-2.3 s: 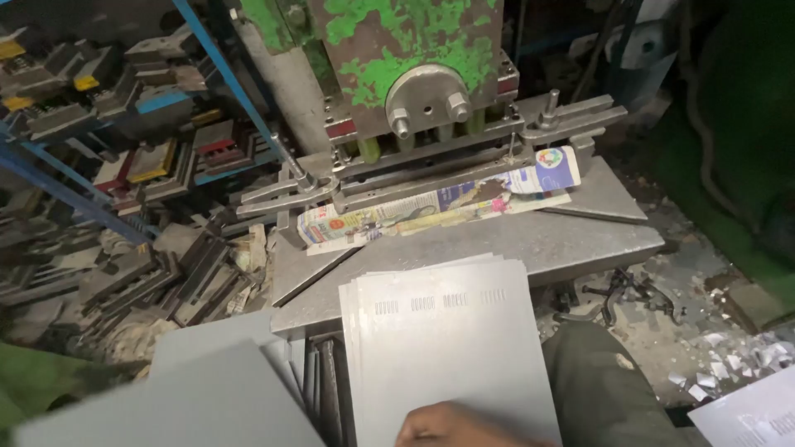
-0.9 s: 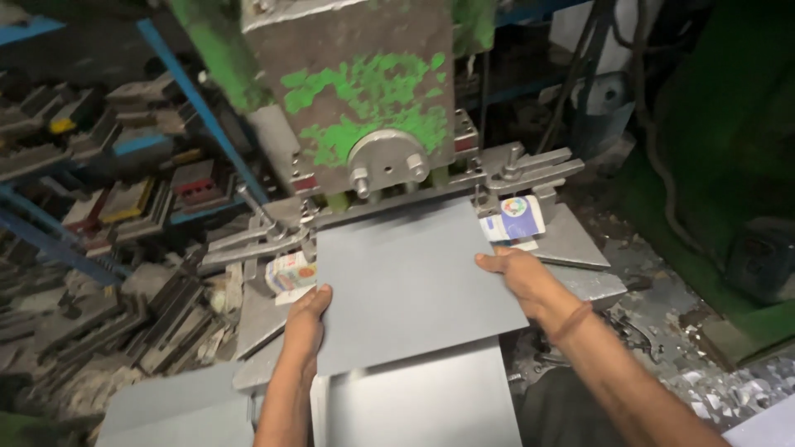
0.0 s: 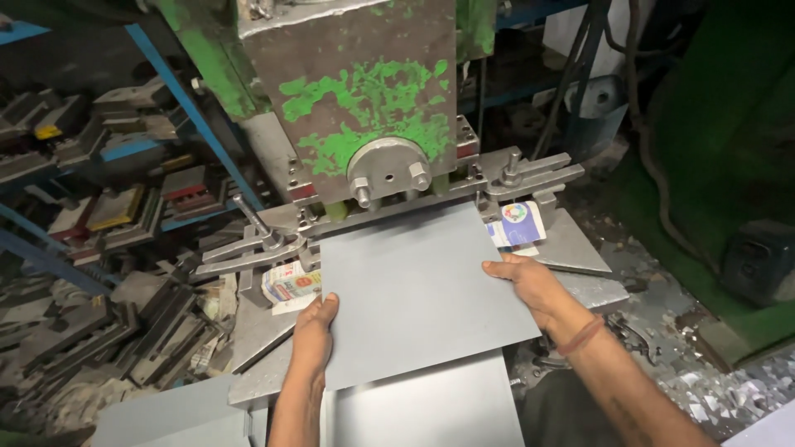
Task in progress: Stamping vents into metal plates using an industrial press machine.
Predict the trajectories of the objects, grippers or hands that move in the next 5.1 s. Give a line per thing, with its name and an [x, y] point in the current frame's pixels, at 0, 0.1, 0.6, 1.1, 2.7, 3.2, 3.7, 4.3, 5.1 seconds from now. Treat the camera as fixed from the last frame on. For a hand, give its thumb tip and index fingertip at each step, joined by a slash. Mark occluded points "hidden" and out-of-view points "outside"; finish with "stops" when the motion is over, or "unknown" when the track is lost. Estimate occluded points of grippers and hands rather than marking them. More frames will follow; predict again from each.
grey metal plate: [422, 293] [424, 293] [422, 293] [381, 411] [424, 295] [410, 409] stops
grey metal plate: [171, 416] [171, 416] [171, 416] [171, 416] [171, 416] [171, 416] [330, 400] [427, 356] [419, 324]
left hand: [330, 299]/[346, 298] [330, 299]/[345, 296] [333, 307]/[341, 296] [338, 351]/[349, 346] [237, 393]/[229, 363] unknown
right hand: [491, 269]/[478, 266] [491, 269]/[479, 266] [497, 283]/[495, 280] [418, 382]/[424, 340] [494, 263]/[485, 260] [529, 408]/[533, 371] [472, 387]/[466, 393] [528, 356]/[510, 342] [505, 304]/[498, 297]

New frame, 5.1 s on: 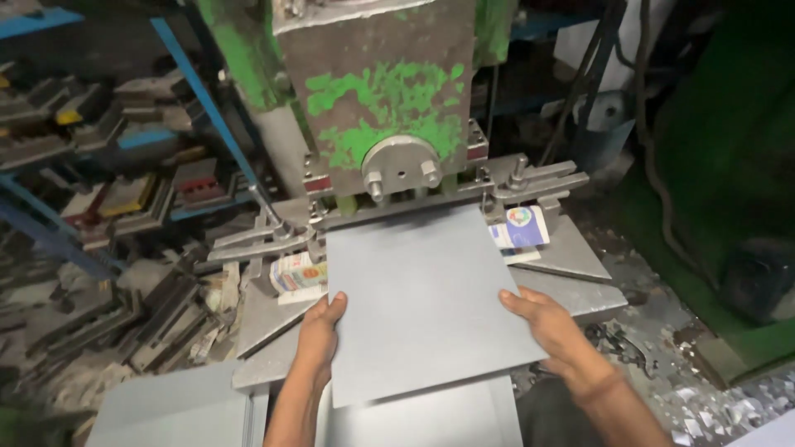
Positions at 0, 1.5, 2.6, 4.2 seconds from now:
grey metal plate: [425, 300] [391, 375] [429, 300] [420, 442]
left hand: [340, 296]/[345, 291] [316, 360]/[325, 346] [342, 318]/[347, 309] [339, 429]/[294, 393]
right hand: [506, 296]/[499, 292] [497, 360]/[500, 322] [499, 280]/[488, 276] [484, 426]/[505, 391]

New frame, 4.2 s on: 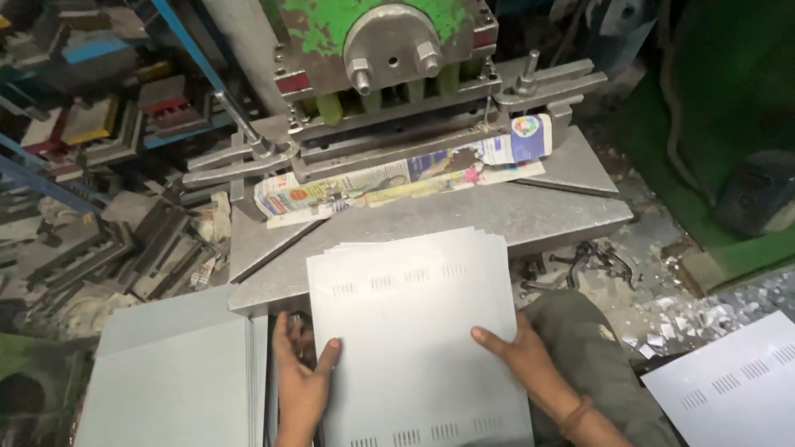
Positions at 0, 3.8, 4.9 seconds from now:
stack of vented metal plates: [422, 343] [687, 352] [687, 352]
grey metal plate: [168, 372] [266, 314] [407, 189]
left hand: [335, 344]/[286, 314] [214, 408]/[210, 399] [318, 203]/[327, 201]
right hand: [479, 335]/[500, 303] [471, 342]/[437, 346] [482, 188]/[471, 192]

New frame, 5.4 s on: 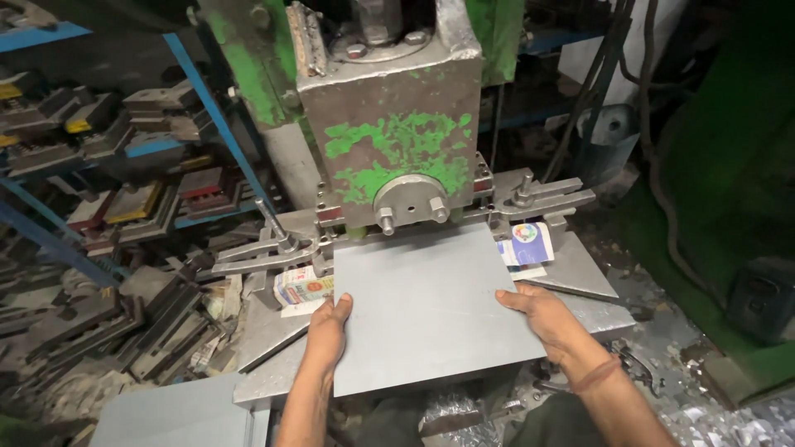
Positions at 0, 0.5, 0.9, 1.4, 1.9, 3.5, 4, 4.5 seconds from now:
grey metal plate: [430, 308] [439, 382] [458, 437] [400, 404] [394, 430] [442, 312] outside outside
grey metal plate: [171, 416] [171, 416] [171, 416] [171, 416] [171, 416] outside outside hidden
left hand: [345, 301]/[353, 297] [345, 385]/[350, 371] [333, 444]/[348, 437] [311, 428]/[323, 402] [329, 377]/[312, 331] outside outside unknown
right hand: [503, 297]/[492, 299] [536, 404]/[522, 385] outside/[557, 424] [573, 433]/[582, 380] [494, 408]/[476, 394] [519, 282]/[518, 286] outside [479, 441]/[466, 435]

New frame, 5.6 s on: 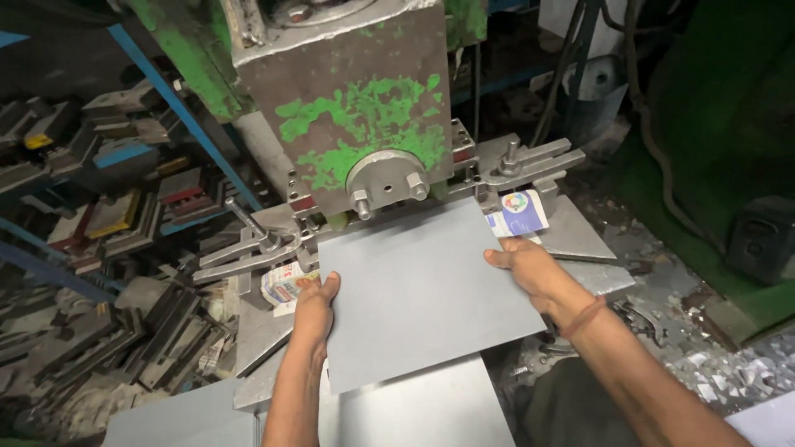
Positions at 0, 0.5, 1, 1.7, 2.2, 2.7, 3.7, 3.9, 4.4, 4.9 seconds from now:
grey metal plate: [422, 292] [420, 322] [386, 400] [424, 291] [437, 285] [440, 442] stops
grey metal plate: [176, 418] [176, 418] [176, 418] [176, 418] outside outside [429, 332] [417, 300] [425, 290] [390, 373]
left hand: [341, 275]/[327, 275] [332, 370]/[330, 346] [285, 346]/[289, 320] [332, 315]/[349, 313] outside unknown
right hand: [486, 251]/[484, 251] [518, 343]/[521, 341] [435, 369]/[430, 355] [481, 243]/[477, 247] [512, 261]/[509, 258] [494, 395]/[493, 363] [499, 289]/[496, 291] [496, 254]/[498, 261] [482, 233]/[493, 240] [503, 352]/[506, 318]

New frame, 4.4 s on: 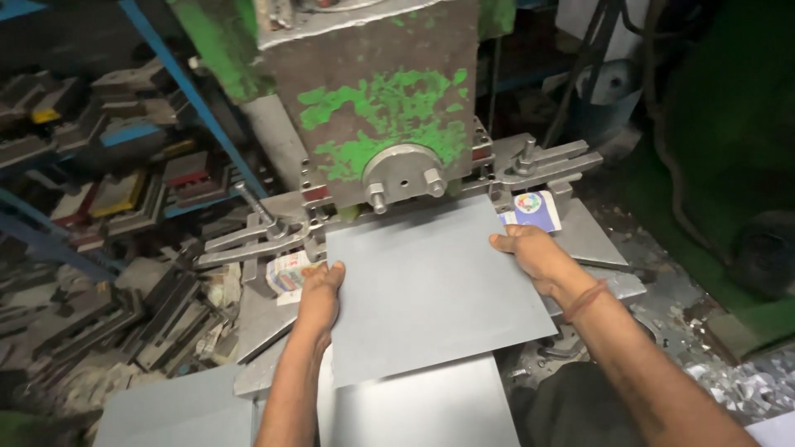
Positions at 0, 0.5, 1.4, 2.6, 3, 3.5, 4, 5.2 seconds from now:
grey metal plate: [432, 288] [395, 366] [426, 301] [442, 421] stops
grey metal plate: [174, 410] [174, 410] [174, 410] outside [356, 409] [453, 314] [421, 298] [401, 394]
left hand: [340, 265]/[347, 262] [316, 374]/[317, 351] [336, 312]/[354, 316] outside outside [363, 308]/[364, 311] [338, 276]/[343, 275] [331, 345]/[340, 312]
right hand: [491, 234]/[502, 241] [508, 354]/[512, 320] [507, 263]/[504, 260] [510, 415]/[509, 378] [461, 378]/[443, 378] [539, 286]/[535, 288] [497, 252]/[497, 254] [463, 359]/[460, 356]

